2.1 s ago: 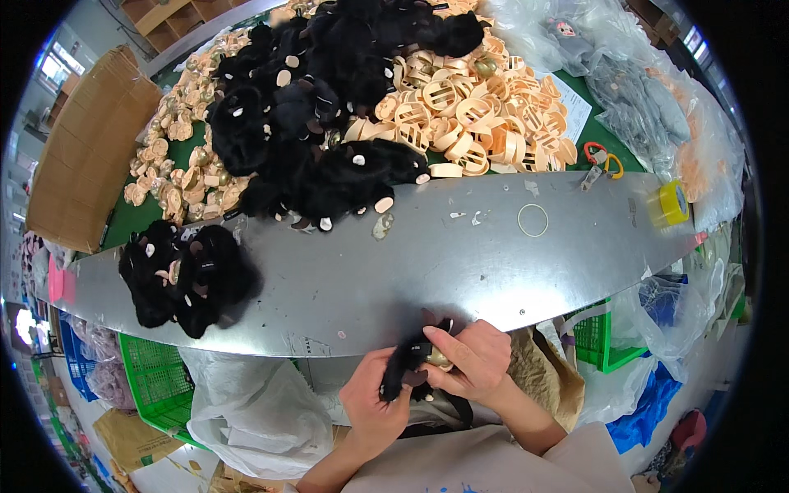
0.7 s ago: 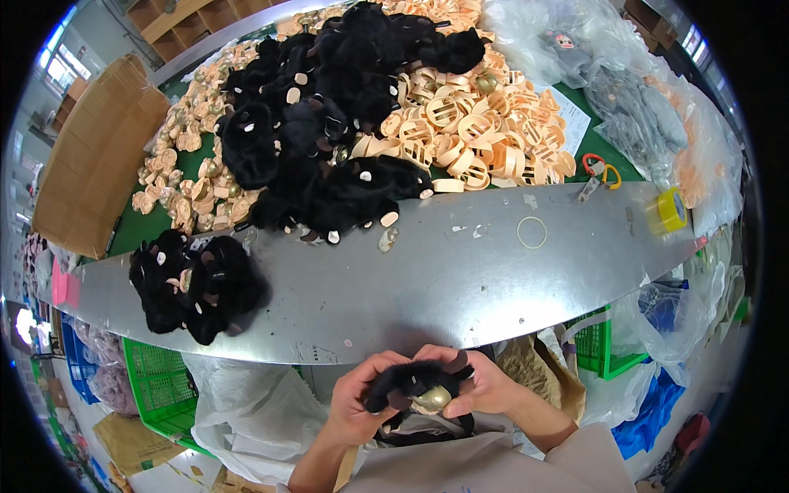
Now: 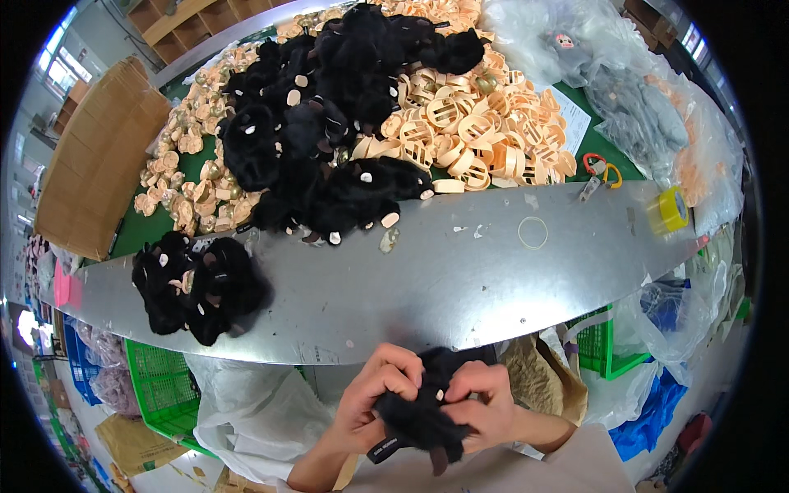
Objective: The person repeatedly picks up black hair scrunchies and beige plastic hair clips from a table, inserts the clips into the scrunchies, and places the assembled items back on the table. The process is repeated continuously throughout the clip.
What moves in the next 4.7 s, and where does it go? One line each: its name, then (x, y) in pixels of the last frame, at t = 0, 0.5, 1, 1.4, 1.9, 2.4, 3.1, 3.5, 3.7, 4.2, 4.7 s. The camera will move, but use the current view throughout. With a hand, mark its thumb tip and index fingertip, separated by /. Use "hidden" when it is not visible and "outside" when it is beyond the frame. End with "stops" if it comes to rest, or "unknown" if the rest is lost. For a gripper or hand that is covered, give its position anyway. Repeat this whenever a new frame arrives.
black plush toy with horns: (425, 413) (430, 438) (436, 402) (413, 397) (408, 388) (410, 382) (409, 407) (415, 382) (403, 358) (387, 362) (382, 360)
beige slotted plastic clip: (449, 186) (449, 186) (449, 186) (449, 186) (449, 186) (449, 186) (449, 186) (449, 186) (449, 186) (449, 186) (459, 221)
left hand: (415, 408)/(412, 401) (421, 444)/(416, 420) (434, 415)/(413, 402) (427, 396)/(386, 406) (407, 392)/(390, 385) (404, 406)/(376, 356) (392, 397)/(412, 375) (414, 403)/(399, 356) (396, 382)/(381, 355) (371, 378)/(364, 362) (371, 372)/(362, 358)
right hand: (431, 428)/(438, 416) (431, 469)/(453, 444) (447, 410)/(456, 395) (432, 414)/(437, 400) (416, 405)/(408, 359) (413, 402)/(416, 362) (416, 423)/(431, 407) (435, 400)/(426, 372) (461, 310)/(456, 271) (465, 197)/(471, 189) (461, 241)/(469, 233)

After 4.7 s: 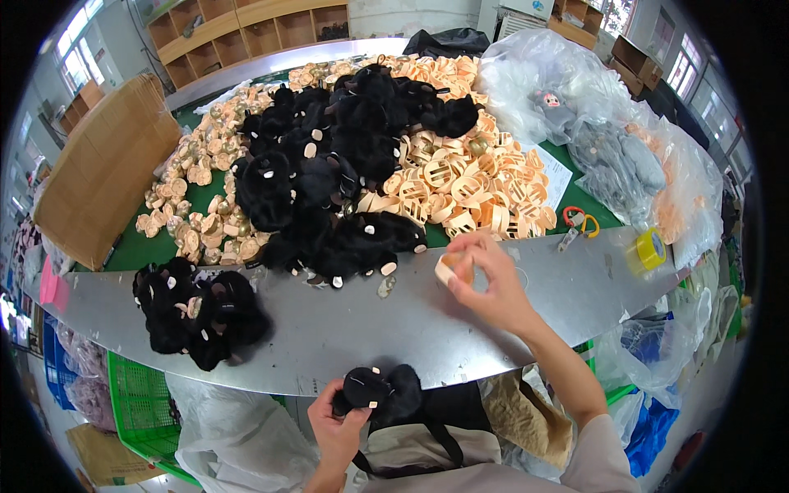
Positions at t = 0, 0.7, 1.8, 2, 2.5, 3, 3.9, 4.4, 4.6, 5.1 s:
black plush toy with horns: (378, 392) (402, 430) (372, 432) (385, 432) (381, 421) (391, 396) (407, 383) (415, 381) (411, 379) (393, 380)
beige slotted plastic clip: (452, 270) (418, 393) (391, 423) (400, 425) (402, 413) (407, 404) (420, 392) (410, 388) (407, 386) (397, 382)
left hand: (369, 402)/(360, 390) (386, 424)/(389, 409) (393, 439)/(384, 424) (408, 436)/(390, 414) (405, 420)/(385, 399) (386, 400)/(377, 388) (411, 390)/(396, 391) (419, 378)/(408, 380) (417, 375)/(406, 378) (376, 373)/(366, 378)
right hand: (453, 287)/(461, 280) (419, 423)/(398, 373) (397, 444)/(384, 415) (387, 405)/(391, 406) (395, 367)/(397, 397) (399, 380)/(411, 382) (427, 367)/(422, 362) (427, 347)/(421, 350) (428, 338)/(423, 340) (401, 369)/(410, 333)

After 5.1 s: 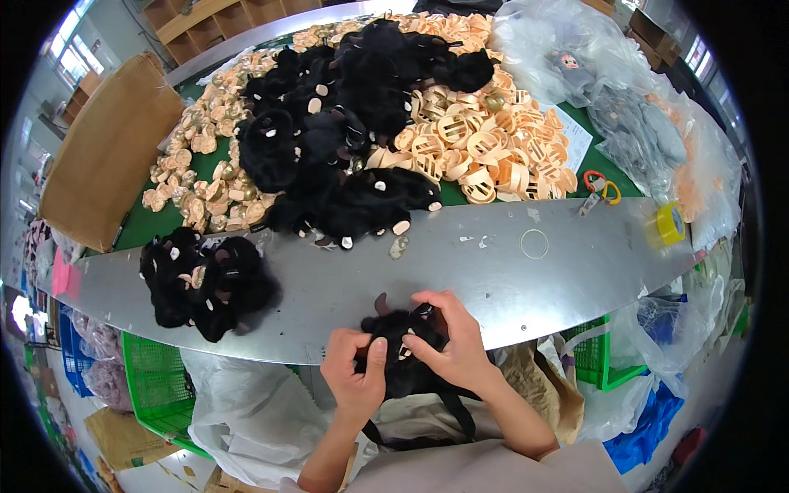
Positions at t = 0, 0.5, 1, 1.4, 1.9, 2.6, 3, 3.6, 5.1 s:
black plush toy with horns: (402, 349) (189, 291) (198, 280) stops
gold plastic face piece: hidden hidden hidden hidden (240, 210) (506, 319) (506, 320) (489, 296) (467, 331)
black plush toy with horns: (397, 190) (397, 190) (397, 190) (397, 190) (397, 190) (397, 190) (397, 190) (392, 193) (422, 329)
left hand: (383, 341)/(373, 347) (194, 295)/(172, 281) (219, 286)/(187, 259) (247, 212)/(240, 196) (244, 218)/(237, 210) (455, 314)/(470, 289) (383, 209)/(386, 173) (368, 218)/(378, 193) (403, 313)/(399, 298)
right hand: (409, 337)/(419, 297) (471, 308)/(472, 292) (500, 306)/(498, 300) (490, 307)/(490, 304) (486, 314)/(486, 308) (518, 323)/(500, 293) (505, 315)/(496, 310) (480, 295)/(473, 289) (436, 337)/(440, 326)

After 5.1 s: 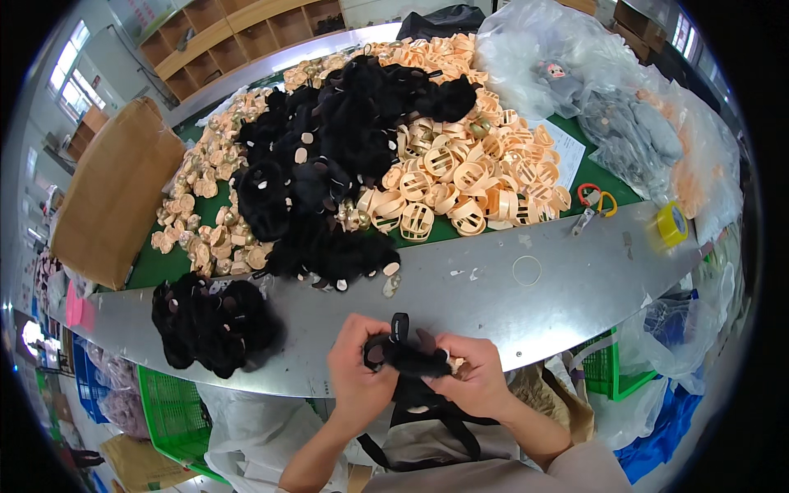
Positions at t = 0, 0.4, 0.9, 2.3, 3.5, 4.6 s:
gold plastic face piece: (456, 365) (458, 362) (470, 370) (441, 442) (441, 403) (427, 410)
black plush toy with horns: (412, 365) (416, 386) (381, 381) (382, 403) (388, 406) (394, 401)
left hand: (397, 349)/(392, 336) (400, 391)/(405, 360) (356, 378)/(359, 343) (380, 403)/(366, 384) (392, 404)/(393, 397) (381, 404)/(397, 399)
right hand: (426, 371)/(430, 361) (426, 368)/(432, 368) (452, 372)/(458, 344) (414, 432)/(406, 414) (421, 406)/(418, 388) (396, 426)/(405, 384)

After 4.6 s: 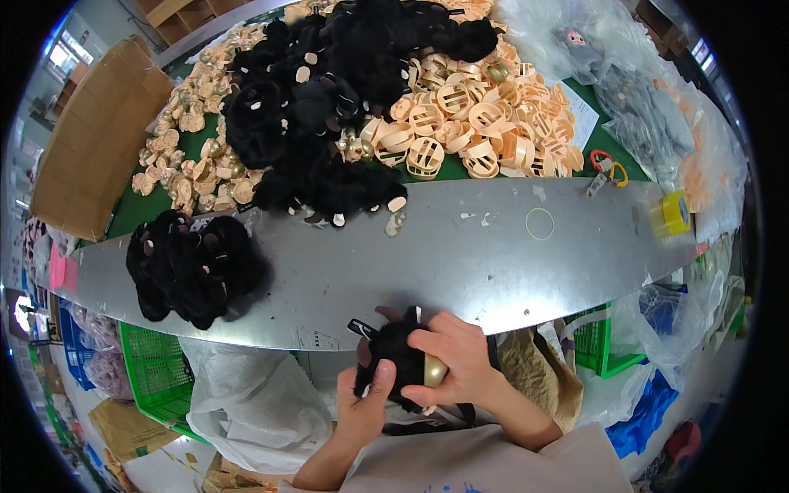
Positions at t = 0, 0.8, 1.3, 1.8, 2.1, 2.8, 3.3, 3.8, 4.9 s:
gold plastic face piece: (434, 370) (446, 351) (454, 336) (451, 334) (452, 368) (448, 361) (443, 359) (423, 350) (444, 400)
black plush toy with horns: (398, 357) (408, 372) (416, 370) (421, 369) (413, 363) (405, 361) (403, 354) (395, 349) (416, 375)
left hand: (382, 361)/(398, 355) (395, 383)/(407, 342) (403, 383)/(410, 337) (410, 395)/(420, 353) (424, 376)/(417, 351) (410, 365)/(411, 350) (416, 362)/(407, 349) (421, 365)/(395, 351) (419, 394)/(417, 358)
right hand: (398, 387)/(412, 339) (413, 370)/(423, 340) (427, 353)/(430, 326) (431, 352)/(429, 329) (452, 359)/(436, 344) (438, 367)/(437, 335) (421, 360)/(435, 331) (415, 358)/(415, 318) (457, 418)/(417, 364)

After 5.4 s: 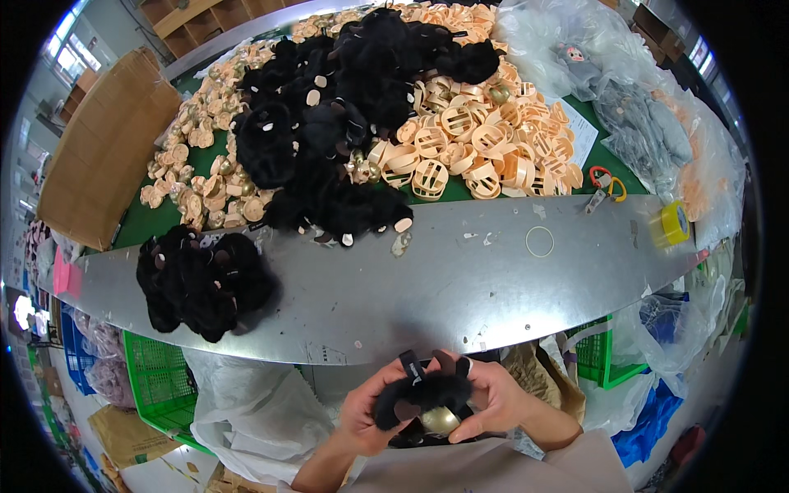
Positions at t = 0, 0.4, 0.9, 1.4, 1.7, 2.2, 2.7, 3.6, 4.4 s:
black plush toy with horns: (422, 394) (428, 410) (429, 442) (441, 420) (431, 402) (408, 414) (408, 416) (411, 423) (413, 380)
left hand: (418, 403)/(419, 382) (420, 414)/(419, 391) (411, 443)/(412, 427) (425, 423)/(415, 410) (424, 404)/(403, 404) (421, 421)/(384, 396) (395, 411)/(391, 399) (401, 418)/(388, 406) (417, 412)/(398, 350)
right hand: (446, 439)/(430, 392) (419, 433)/(441, 409) (413, 457)/(445, 443) (444, 427)/(456, 416) (431, 411)/(447, 397) (429, 421)/(432, 412) (421, 407)/(418, 398) (431, 419)/(408, 405) (414, 398)/(424, 352)

